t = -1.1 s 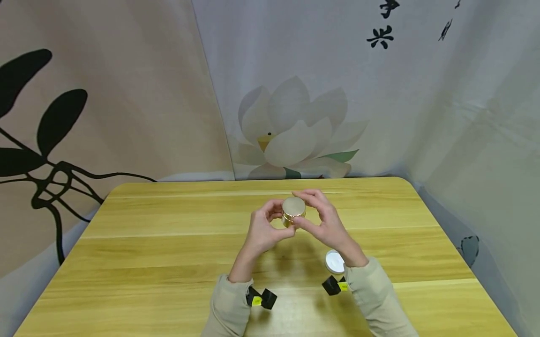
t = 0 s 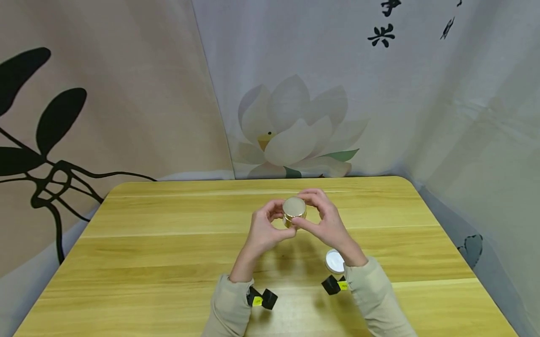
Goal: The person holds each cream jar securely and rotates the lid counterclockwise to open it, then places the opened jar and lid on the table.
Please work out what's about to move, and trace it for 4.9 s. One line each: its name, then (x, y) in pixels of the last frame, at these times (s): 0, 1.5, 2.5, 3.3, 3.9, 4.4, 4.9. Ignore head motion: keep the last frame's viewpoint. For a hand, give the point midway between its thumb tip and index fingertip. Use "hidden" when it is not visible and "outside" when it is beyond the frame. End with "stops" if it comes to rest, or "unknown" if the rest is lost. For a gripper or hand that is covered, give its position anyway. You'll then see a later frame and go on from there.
gold jar lid with white lining: (294, 208) (294, 208) (321, 205) (329, 216) (328, 223) (328, 229) (326, 232)
right hand: (288, 209) (288, 209) (314, 205) (321, 217) (319, 223) (319, 228) (317, 231)

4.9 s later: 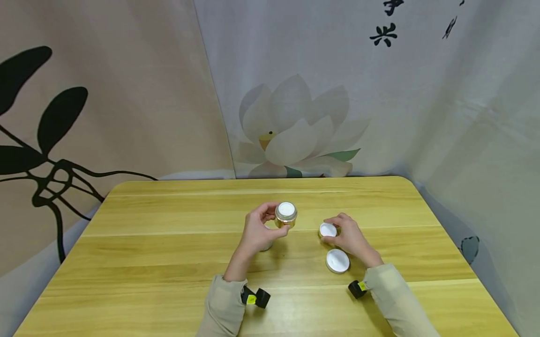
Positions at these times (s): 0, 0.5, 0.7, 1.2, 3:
small gold cream jar: (286, 215) (285, 216) (285, 217) (289, 224) (297, 242)
left hand: (280, 217) (281, 219) (281, 219) (284, 226) (292, 245)

